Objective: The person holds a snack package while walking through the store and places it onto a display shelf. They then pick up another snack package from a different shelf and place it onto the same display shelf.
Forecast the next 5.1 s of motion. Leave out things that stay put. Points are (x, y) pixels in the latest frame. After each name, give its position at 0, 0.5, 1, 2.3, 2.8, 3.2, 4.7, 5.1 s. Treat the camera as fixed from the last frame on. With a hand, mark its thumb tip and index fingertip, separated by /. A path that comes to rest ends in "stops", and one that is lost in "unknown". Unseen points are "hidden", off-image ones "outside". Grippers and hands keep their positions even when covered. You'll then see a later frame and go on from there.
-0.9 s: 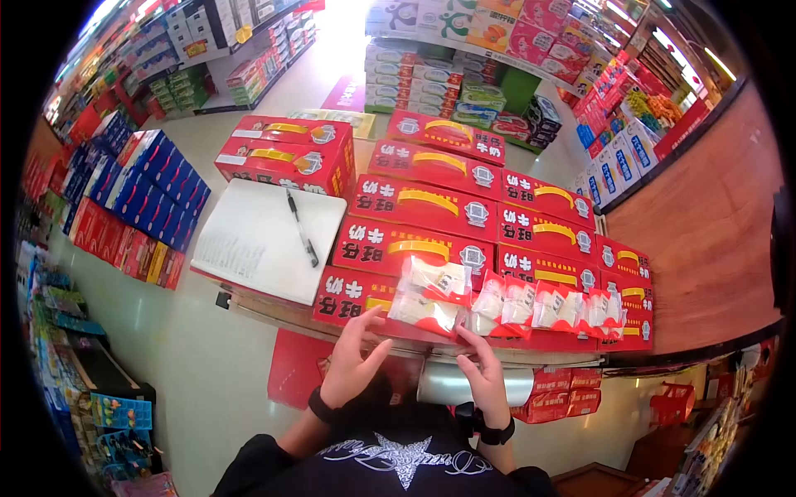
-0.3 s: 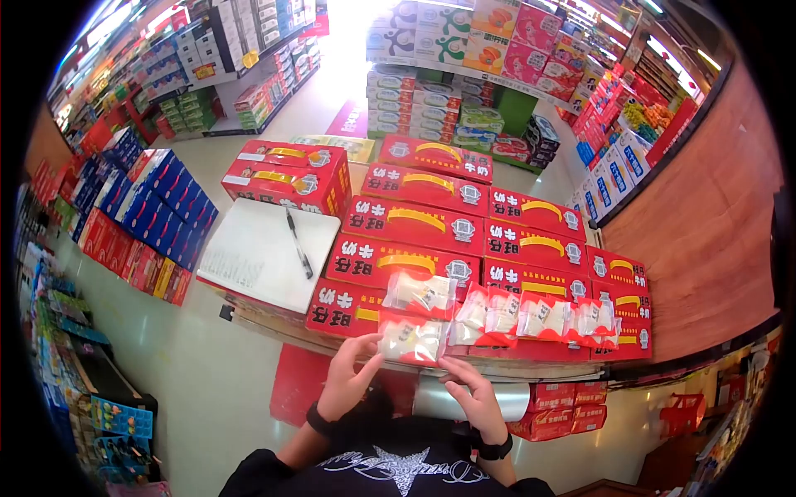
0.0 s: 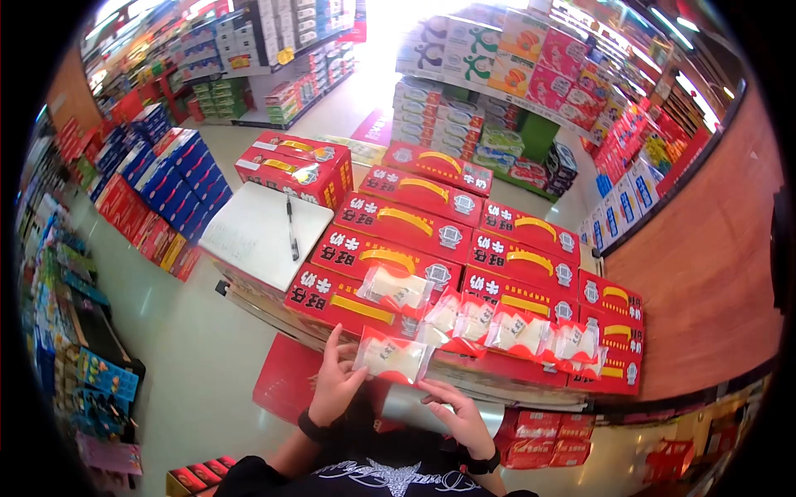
red and white snack package: (392, 358) (394, 423) outside hidden hidden hidden hidden hidden
left hand: (366, 366)/(349, 328) (384, 452)/(349, 429) outside unknown
right hand: (429, 406)/(421, 380) (453, 448)/(434, 434) outside unknown

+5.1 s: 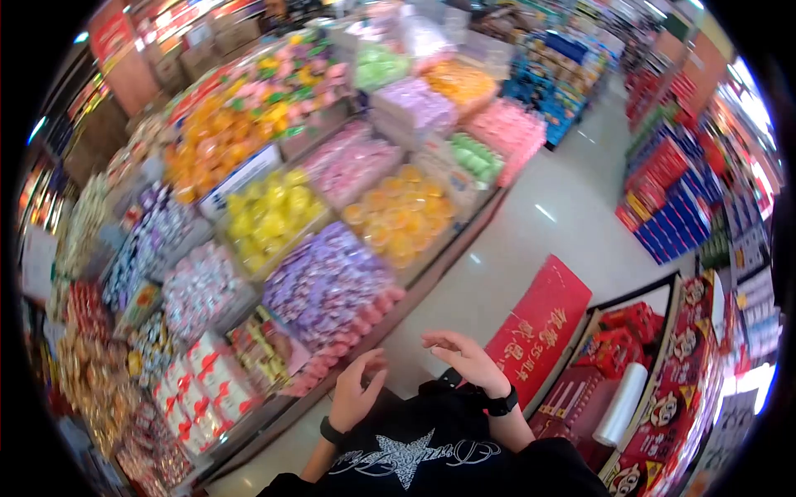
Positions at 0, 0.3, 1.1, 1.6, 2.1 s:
left hand: (383, 371)/(380, 349) (485, 353)/(488, 332) (622, 309)/(628, 299) (633, 252)/(638, 246) (660, 248)/(662, 242)
right hand: (434, 348)/(424, 333) (550, 351)/(543, 339) (640, 351)/(638, 342) (651, 310)/(649, 306) (682, 306)/(682, 306)

